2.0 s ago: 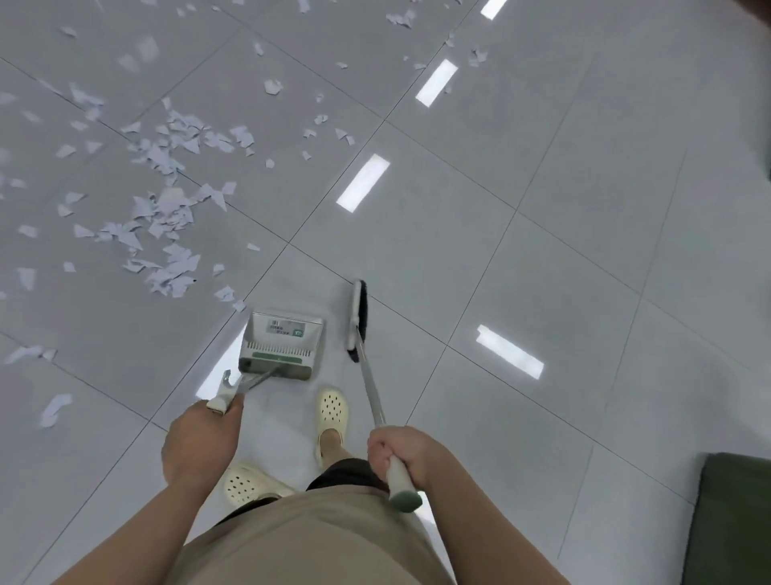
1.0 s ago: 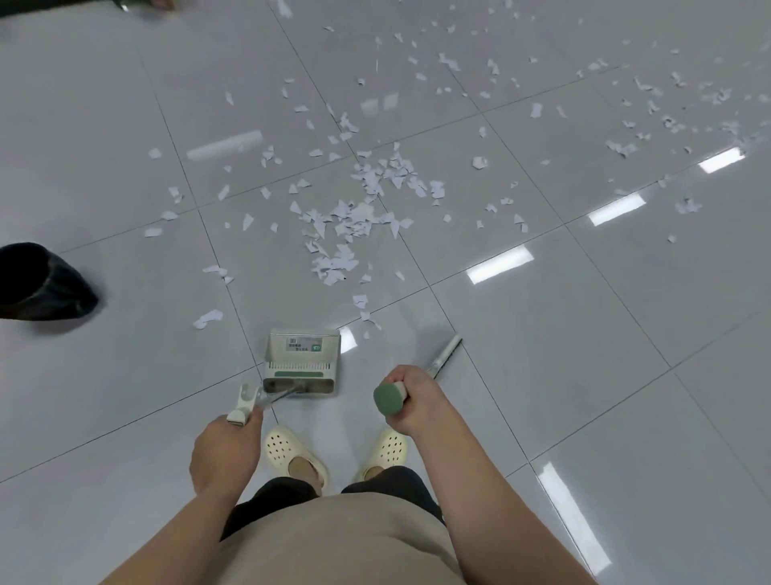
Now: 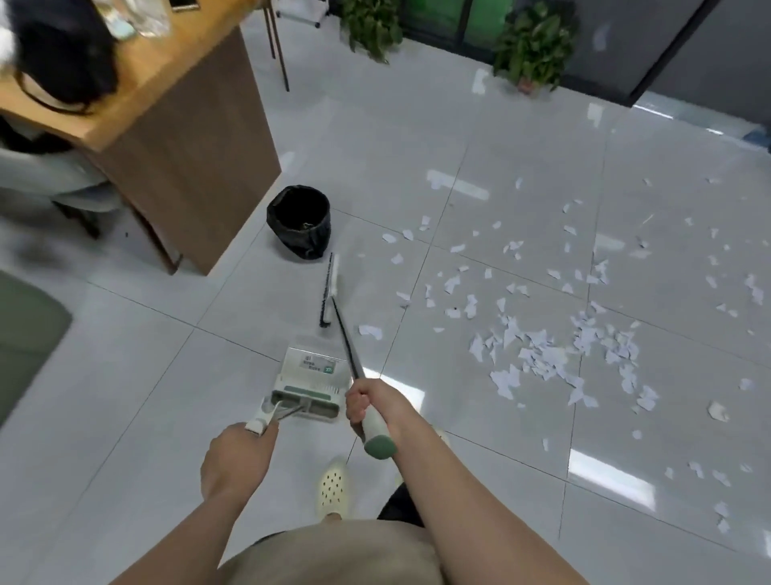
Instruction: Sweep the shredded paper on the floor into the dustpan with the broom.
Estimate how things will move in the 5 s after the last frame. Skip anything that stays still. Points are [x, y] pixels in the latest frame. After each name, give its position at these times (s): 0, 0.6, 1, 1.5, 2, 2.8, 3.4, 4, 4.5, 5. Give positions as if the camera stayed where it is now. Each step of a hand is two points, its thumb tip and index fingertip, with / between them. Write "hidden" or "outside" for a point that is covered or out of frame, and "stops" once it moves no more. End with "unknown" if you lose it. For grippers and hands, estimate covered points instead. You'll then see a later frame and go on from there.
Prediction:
broom with green-tipped handle: [347, 344] [554, 329] [537, 274] [377, 173] [399, 163] [568, 151] [505, 69] [476, 85] [582, 79] [562, 18]
white long-handled dustpan: [308, 387] [415, 337] [443, 279] [354, 212] [345, 193] [467, 157] [451, 115] [415, 83] [469, 79] [510, 69]
left hand: [272, 418]/[260, 455] [384, 339]/[371, 367] [416, 289]/[400, 314] [344, 212]/[335, 227] [327, 190]/[316, 207] [441, 149]/[431, 162] [444, 108]/[420, 135] [400, 65]/[384, 92] [454, 65]/[434, 95] [478, 38]/[463, 69]
right hand: [348, 402]/[362, 393] [524, 381]/[523, 378] [508, 309]/[505, 303] [389, 215]/[397, 204] [416, 182]/[419, 186] [545, 168]/[545, 167] [488, 93]/[489, 88] [477, 107]/[485, 97] [544, 90]/[550, 81] [551, 34]/[563, 28]

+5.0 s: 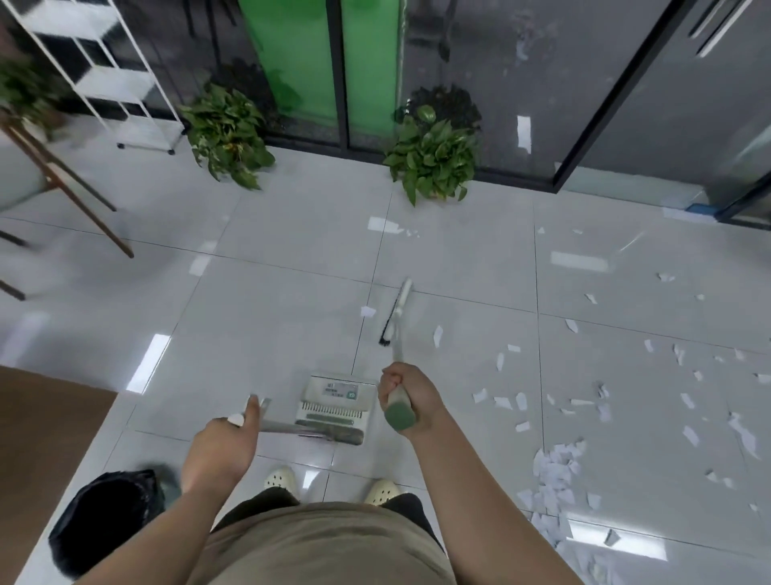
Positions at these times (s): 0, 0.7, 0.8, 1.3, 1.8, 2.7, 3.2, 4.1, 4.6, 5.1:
broom with green-tipped handle: [398, 344] [394, 271] [417, 274] [548, 295] [581, 234] [633, 208] [551, 128] [728, 233] [654, 109] [632, 106]
white long-handled dustpan: [334, 411] [322, 292] [319, 284] [433, 242] [531, 248] [553, 182] [513, 138] [627, 166] [614, 126] [587, 96]
left hand: [255, 397]/[244, 444] [277, 277]/[260, 313] [289, 267]/[269, 300] [397, 226]/[374, 255] [487, 214]/[468, 237] [528, 156]/[503, 173] [496, 122]/[475, 145] [596, 131]/[570, 150] [598, 108]/[573, 126] [573, 78]/[544, 92]
right hand: [383, 375]/[399, 373] [396, 292]/[406, 290] [418, 298]/[429, 297] [506, 298]/[515, 296] [561, 267]/[576, 265] [592, 221]/[602, 221] [539, 154]/[550, 149] [683, 227]/[692, 223] [631, 128]/[641, 126] [623, 119]/[629, 121]

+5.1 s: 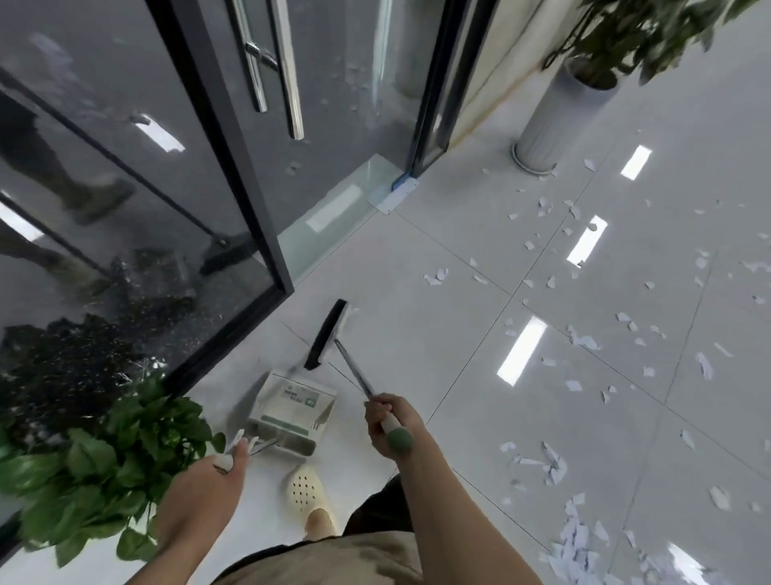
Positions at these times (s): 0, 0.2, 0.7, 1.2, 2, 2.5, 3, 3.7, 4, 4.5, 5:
broom with green-tipped handle: [354, 367] [423, 348] [572, 284] [482, 212] [674, 313] [707, 554] [654, 452] [743, 401] [749, 452] outside [762, 570]
white long-handled dustpan: [289, 417] [312, 393] [450, 314] [468, 247] [537, 234] [638, 349] [615, 371] [650, 318] [675, 356] [693, 423] [730, 488]
left hand: [243, 438]/[226, 498] [270, 415]/[255, 471] [393, 316]/[380, 360] [430, 251]/[418, 289] [505, 216]/[473, 237] [610, 293]/[555, 294] [586, 309]/[532, 311] [607, 287]/[559, 301] [641, 316]/[589, 321] [694, 394]/[646, 376] [700, 471]/[677, 461]
right hand: [368, 402]/[378, 401] [428, 398]/[438, 398] [514, 293]/[518, 289] [485, 248]/[498, 243] [617, 328]/[621, 326] [640, 493]/[645, 489] [611, 400]/[623, 394] [693, 407]/[710, 424] [694, 455]/[710, 472] [692, 555]/[712, 573] [709, 545]/[709, 545]

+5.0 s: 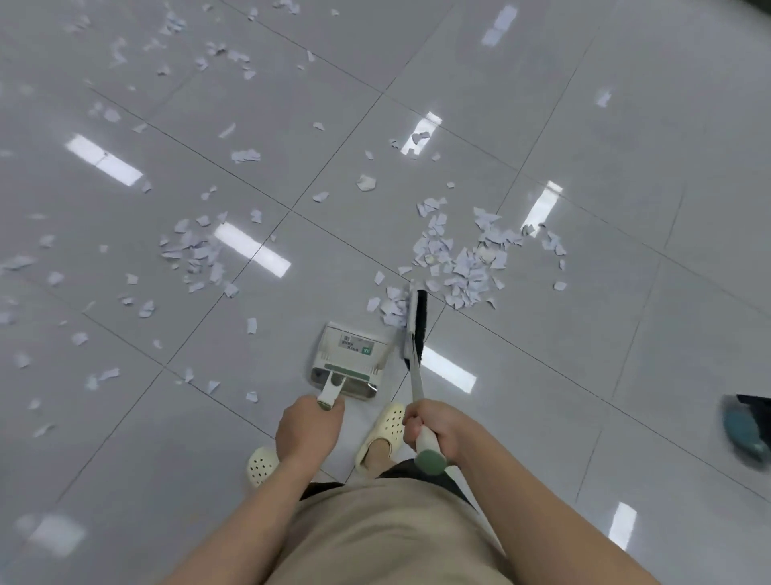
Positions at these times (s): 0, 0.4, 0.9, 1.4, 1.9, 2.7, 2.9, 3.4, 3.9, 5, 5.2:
broom with green-tipped handle: [416, 368] [396, 267] [536, 273] [501, 322] [424, 190] [654, 244] [628, 252] [450, 166] [489, 143] [646, 198] [594, 163]
white long-handled dustpan: [349, 362] [369, 357] [400, 289] [386, 267] [349, 261] [496, 240] [485, 236] [386, 217] [379, 186] [571, 195] [548, 190]
left hand: [337, 396]/[330, 423] [348, 386]/[350, 403] [391, 314]/[391, 335] [371, 287]/[367, 302] [335, 282]/[340, 296] [471, 258]/[470, 274] [464, 256]/[466, 272] [378, 242]/[385, 259] [389, 220]/[394, 236] [546, 220]/[547, 235] [533, 219]/[539, 235]
right hand: [404, 424]/[404, 419] [425, 313]/[443, 304] [534, 336]/[552, 336] [480, 356]/[491, 352] [438, 242]/[455, 243] [630, 283]/[637, 278] [611, 284]/[616, 278] [466, 204]/[479, 199] [499, 192]/[514, 183] [637, 236]/[631, 233] [613, 203]/[622, 196]

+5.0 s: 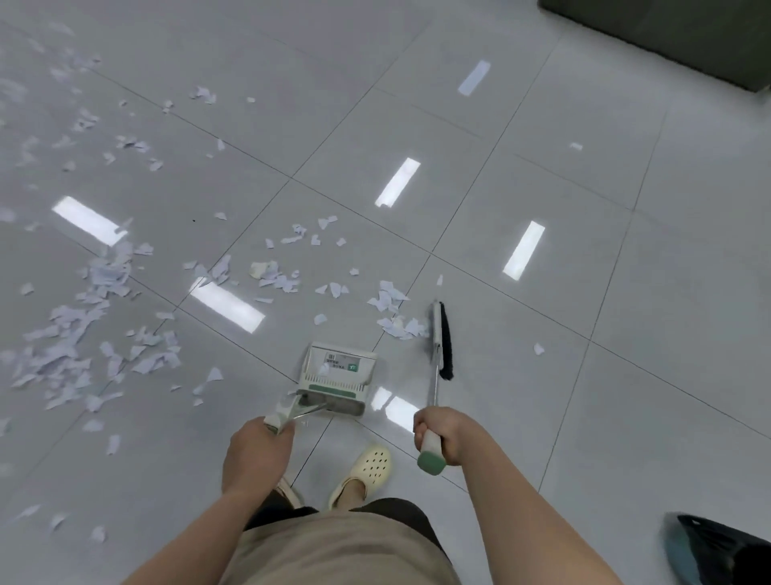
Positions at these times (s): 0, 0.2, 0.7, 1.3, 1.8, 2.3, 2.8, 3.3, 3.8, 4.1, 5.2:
broom with green-tipped handle: [435, 376] [357, 343] [338, 302] [538, 336] [563, 309] [429, 227] [412, 181] [352, 180] [227, 119] [176, 122] [367, 270]
white long-handled dustpan: [334, 380] [299, 379] [259, 351] [363, 308] [432, 283] [391, 281] [335, 249] [284, 235] [216, 217] [204, 225] [436, 332]
left hand: [289, 421]/[278, 449] [265, 425]/[261, 454] [249, 394]/[248, 419] [331, 326]/[322, 344] [397, 316]/[394, 334] [370, 317]/[377, 335] [331, 267]/[341, 278] [275, 254]/[283, 266] [239, 252]/[257, 255] [256, 253]/[280, 254] [461, 314]/[467, 295]
right hand: [416, 433]/[412, 426] [375, 397]/[390, 384] [367, 358]/[379, 350] [522, 381]/[542, 376] [544, 341]/[547, 333] [451, 262]/[462, 250] [415, 215]/[431, 207] [357, 193]/[366, 181] [246, 135]/[262, 132] [195, 153]/[196, 137] [381, 240]/[371, 235]

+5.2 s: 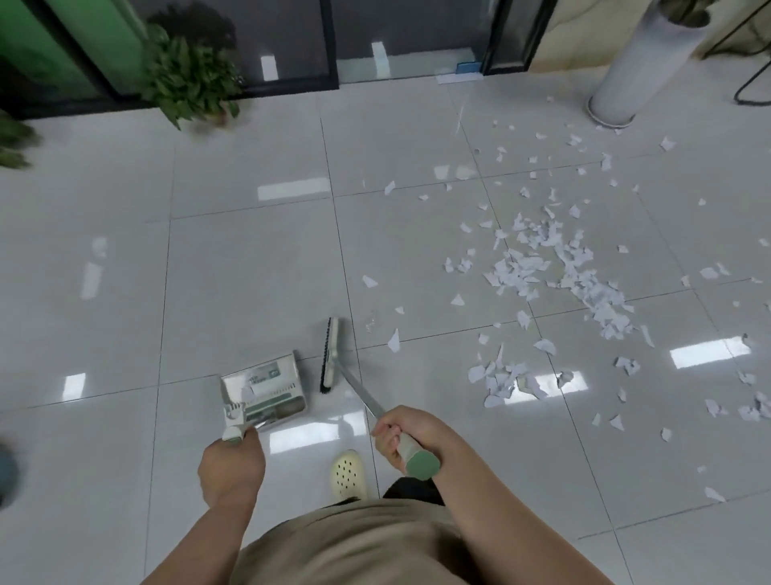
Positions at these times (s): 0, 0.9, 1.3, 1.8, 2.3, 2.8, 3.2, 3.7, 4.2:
broom with green-tipped handle: [360, 391] [670, 387] [663, 418] [760, 478] [676, 367] [485, 288] [526, 270] [686, 242] [698, 207]
white long-handled dustpan: [263, 394] [516, 383] [545, 394] [603, 416] [571, 379] [460, 307] [445, 323] [542, 277] [596, 222]
left hand: [250, 433]/[253, 455] [463, 420]/[458, 446] [515, 416]/[504, 443] [546, 412]/[531, 431] [521, 376]/[502, 411] [441, 322]/[433, 367] [408, 335]/[420, 375] [501, 279]/[506, 322] [530, 232]/[535, 268]
right hand: [374, 436]/[385, 429] [643, 453]/[639, 446] [693, 492]/[708, 491] outside [630, 404]/[625, 404] [489, 336]/[494, 331] [539, 299]/[545, 295] [683, 271]/[692, 261] [653, 229]/[659, 221]

